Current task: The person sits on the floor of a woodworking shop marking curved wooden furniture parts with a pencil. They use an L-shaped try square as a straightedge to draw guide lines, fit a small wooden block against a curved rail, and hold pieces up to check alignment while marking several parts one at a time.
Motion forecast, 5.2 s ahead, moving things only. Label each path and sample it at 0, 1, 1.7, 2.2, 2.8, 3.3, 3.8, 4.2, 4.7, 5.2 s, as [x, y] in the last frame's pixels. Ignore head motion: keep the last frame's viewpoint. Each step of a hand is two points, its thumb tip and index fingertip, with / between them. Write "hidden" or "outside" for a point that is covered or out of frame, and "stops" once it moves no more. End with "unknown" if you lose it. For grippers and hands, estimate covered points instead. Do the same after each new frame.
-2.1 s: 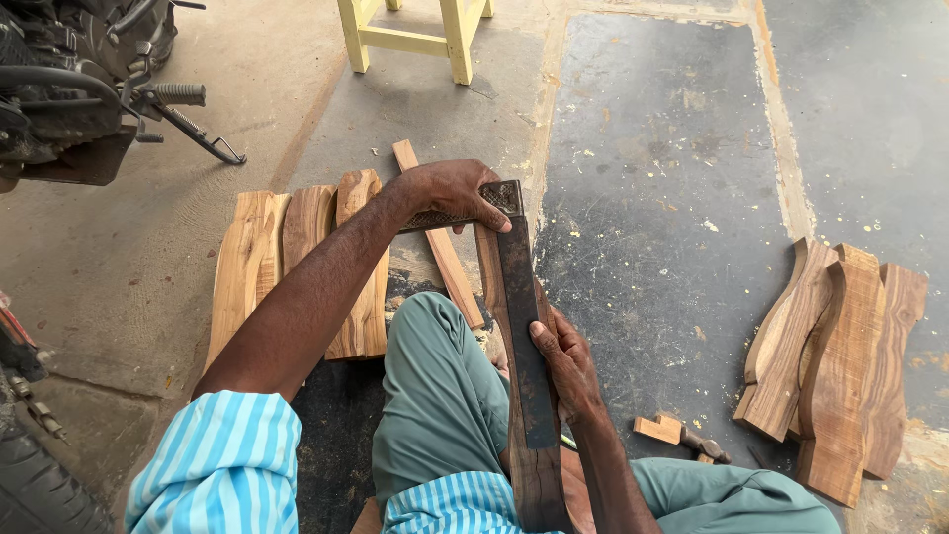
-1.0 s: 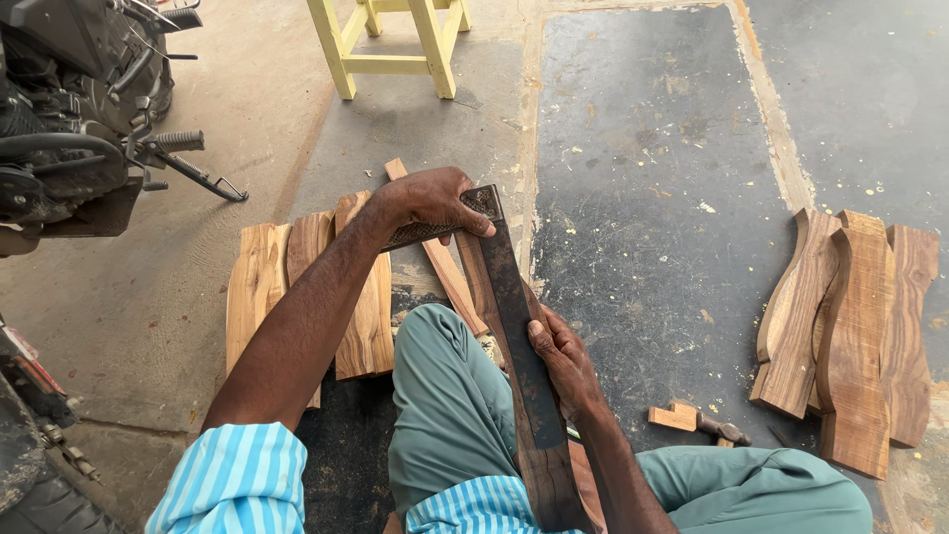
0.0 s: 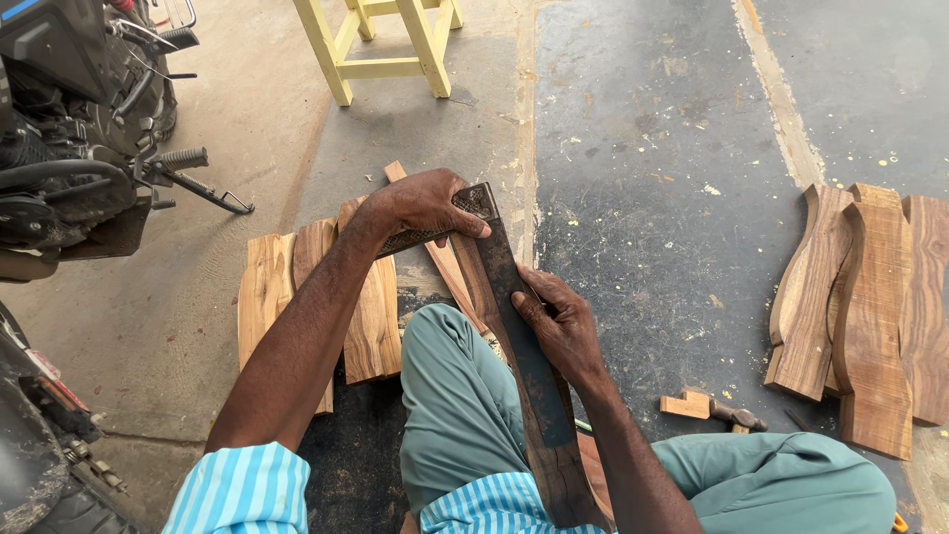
green pencil: [583, 427] [595, 354] [550, 302] [548, 267] [548, 270] [560, 269] [564, 216] [554, 191] [546, 185] [555, 174]
left hand: [486, 237]/[464, 228] [475, 240]/[454, 229] [479, 238]/[460, 229] [483, 240]/[457, 232] [486, 238]/[465, 229] [491, 237]/[463, 229] [496, 236]/[470, 227] [500, 234]/[474, 227] [503, 234]/[481, 225] [507, 232]/[483, 224]
right hand: [516, 299]/[516, 269] [599, 371]/[604, 377] [518, 300]/[525, 272] [531, 265]/[529, 241] [533, 267]/[529, 243] [540, 261]/[530, 243] [540, 226]/[538, 236] [534, 207]/[538, 220] [533, 199]/[537, 207] [535, 195]/[538, 204]

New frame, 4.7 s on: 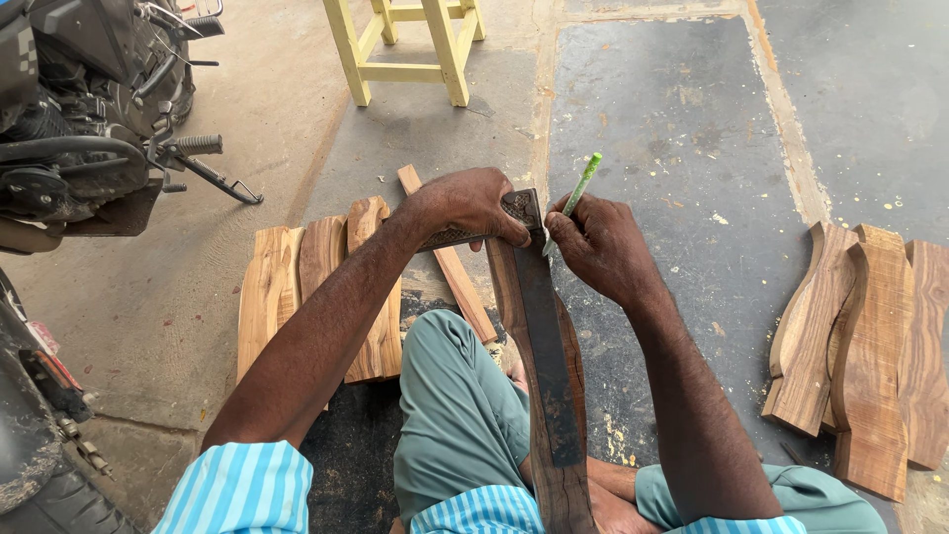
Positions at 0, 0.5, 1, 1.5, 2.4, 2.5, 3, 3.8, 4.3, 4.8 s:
metal try square: [538, 303] [540, 301] [544, 302] [540, 305] [541, 302] [541, 302] [537, 301] [483, 258] [472, 166] [612, 311]
dark curved wooden leg: [556, 381] [558, 380] [560, 379] [557, 379] [557, 381] [558, 381] [555, 380] [507, 340] [563, 336] [567, 325]
green pencil: [574, 200] [583, 191] [583, 195] [588, 190] [585, 197] [588, 195] [621, 252] [595, 415] [636, 348] [673, 331]
left hand: [521, 245]/[499, 234] [525, 243]/[501, 233] [526, 244]/[503, 234] [519, 244]/[494, 234] [523, 244]/[499, 235] [524, 243]/[499, 234] [520, 243]/[493, 235] [458, 239]/[445, 243] [449, 194]/[444, 183] [586, 374]/[616, 348]
right hand: [556, 213]/[557, 222] [557, 209]/[559, 219] [563, 210]/[564, 219] [561, 197]/[559, 196] [562, 212]/[561, 220] [564, 210]/[563, 217] [606, 235]/[594, 232] [579, 464]/[582, 406] [648, 390]/[629, 353] [658, 362]/[660, 321]

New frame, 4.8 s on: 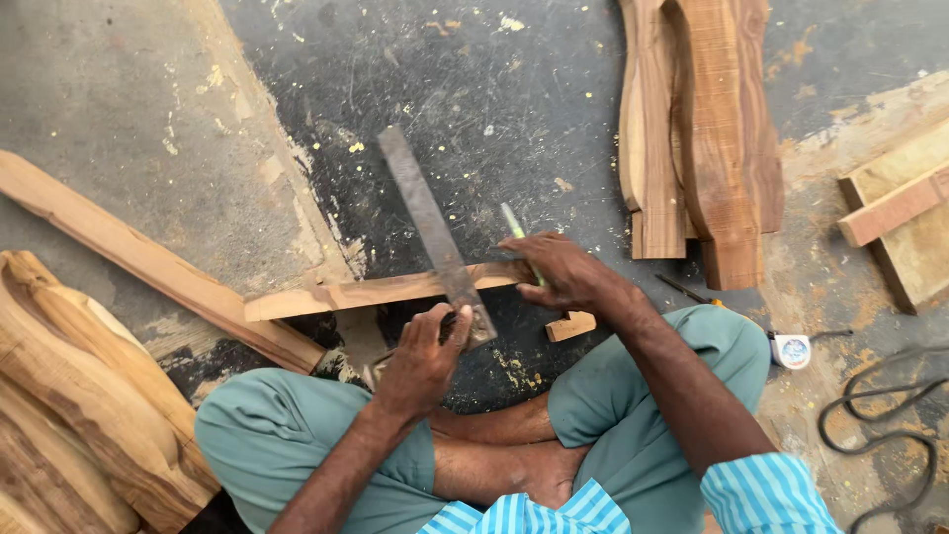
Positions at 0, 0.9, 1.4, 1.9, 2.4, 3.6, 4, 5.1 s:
metal try square: [442, 252] [475, 231] [478, 232] [478, 230] [476, 233] [508, 221] [507, 223] outside
green pencil: [520, 242] [544, 313] [535, 312] [532, 311] [569, 317] [571, 307] [571, 299] [463, 428]
left hand: [451, 345]/[468, 305] [453, 328]/[479, 295] [458, 327]/[480, 299] [455, 328]/[481, 295] [452, 333]/[484, 302] [492, 319]/[516, 291] [486, 325]/[517, 289] outside
right hand: [520, 291]/[502, 236] [519, 299]/[514, 282] [511, 300]/[508, 285] [508, 298]/[505, 284] [535, 305]/[528, 295] [543, 293]/[543, 277] [541, 290]/[540, 277] [503, 315]/[492, 245]

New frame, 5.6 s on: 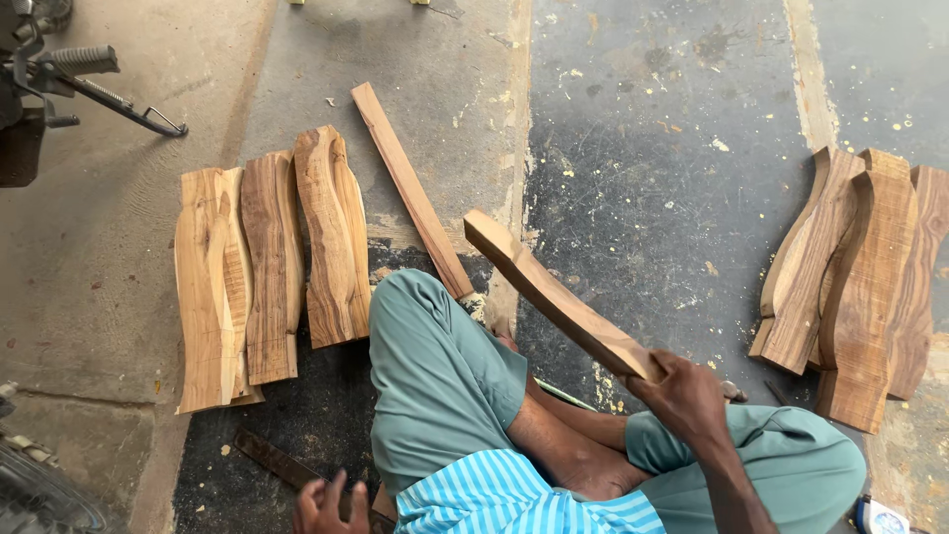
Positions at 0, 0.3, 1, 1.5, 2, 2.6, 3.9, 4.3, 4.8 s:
dark curved wooden leg: [571, 314] [566, 362] [596, 340] [584, 352] [608, 375] [609, 345] [598, 333] [603, 340] [614, 354]
small L-shaped wooden block: [671, 375] [671, 375] [671, 375] [671, 375] [671, 375] [673, 368] [695, 330] [695, 327] [688, 265]
left hand: [361, 468]/[340, 457] [510, 307]/[501, 280] [558, 283]/[556, 257] [518, 281]/[602, 260] [593, 306]/[616, 324] [594, 340]/[606, 356] [585, 311]/[625, 326] [598, 322]/[629, 344] [621, 282]/[603, 303]
right hand: [625, 383]/[646, 362] [630, 439]/[612, 427] [640, 452]/[644, 422] [633, 459]/[655, 421] [624, 429]/[608, 416] [697, 373]/[696, 367] [689, 331]/[702, 316] [694, 326]/[701, 315] [687, 268]/[686, 260]

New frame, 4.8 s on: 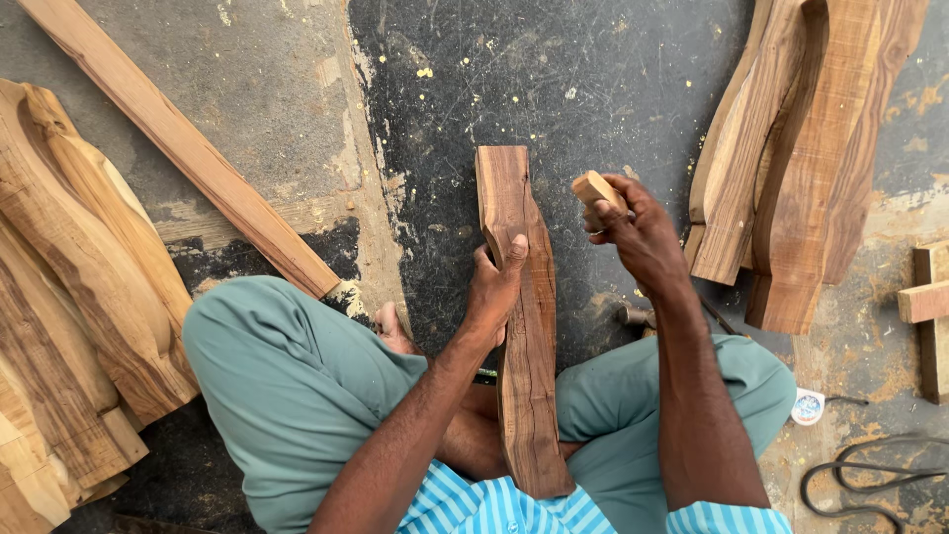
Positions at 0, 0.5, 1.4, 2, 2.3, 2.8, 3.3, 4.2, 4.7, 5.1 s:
dark curved wooden leg: [528, 319] [531, 310] [532, 311] [533, 309] [534, 307] [537, 311] [537, 309] [541, 311] [540, 306] [540, 302]
small L-shaped wooden block: [601, 193] [529, 166] [526, 154] [521, 169] [524, 171] [523, 169] [523, 162] [527, 180] [621, 185] [621, 226]
left hand: [519, 239]/[507, 251] [533, 237]/[533, 251] [536, 247]/[527, 261] [536, 238]/[530, 249] [537, 234]/[532, 240] [538, 244]/[536, 258] [537, 244]/[539, 257] [542, 240]/[533, 253] [541, 240]/[528, 247] [536, 255]/[521, 267]
right hand: [599, 204]/[598, 185] [511, 176]/[515, 159] [507, 182]/[522, 169] [506, 180]/[514, 160] [503, 175]/[517, 155] [512, 186]/[518, 170] [510, 186]/[519, 167] [508, 182]/[518, 164] [602, 182]/[611, 184] [600, 225]/[614, 223]

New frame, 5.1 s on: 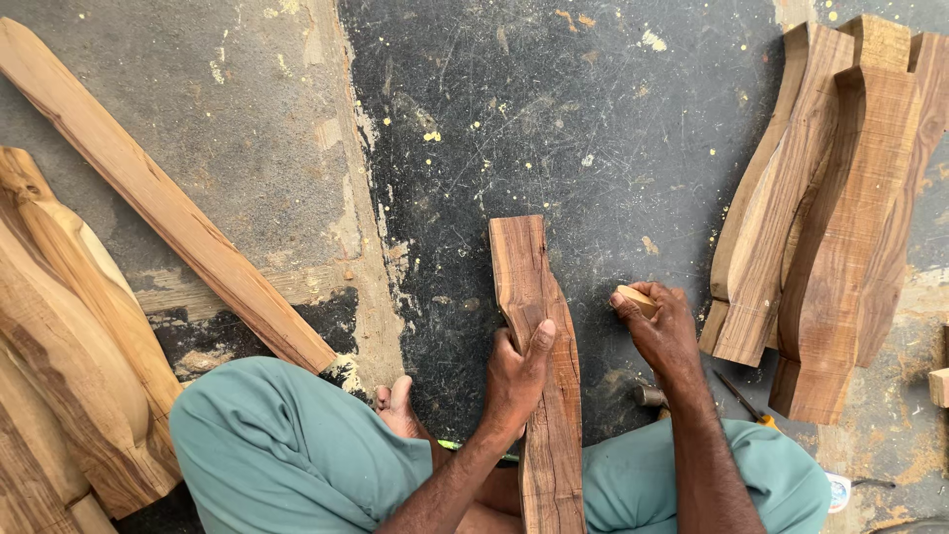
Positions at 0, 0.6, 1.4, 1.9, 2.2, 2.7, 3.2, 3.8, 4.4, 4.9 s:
dark curved wooden leg: [552, 386] [539, 356] [526, 275] [524, 287] [525, 287] [524, 283] [515, 257] [555, 245] [559, 276] [559, 276]
green pencil: [477, 451] [477, 451] [477, 451] [477, 451] [477, 451] [477, 451] [477, 451] [477, 451] [484, 424] [543, 421]
small L-shaped wooden block: [638, 298] [657, 303] stops
long light wooden rail: [166, 199] [166, 199] [166, 199] [166, 199] [166, 199] [166, 199] [166, 199] [166, 199] [183, 222] [317, 293]
left hand: [549, 337]/[530, 338] [532, 380]/[530, 372] [518, 328]/[501, 311] [514, 354]/[500, 342] [514, 353]/[500, 343] [515, 346]/[502, 337] [476, 378]/[459, 355] [493, 365]/[456, 299] [231, 280]/[160, 297] [378, 344]/[349, 318]
right hand: [616, 299]/[629, 293] [540, 441]/[558, 390] [512, 383]/[556, 350] [509, 406]/[555, 366] [507, 405]/[555, 365] [505, 392]/[552, 356] [606, 394]/[610, 373] [532, 412]/[521, 383] [503, 436]/[511, 425] [519, 436]/[508, 401]

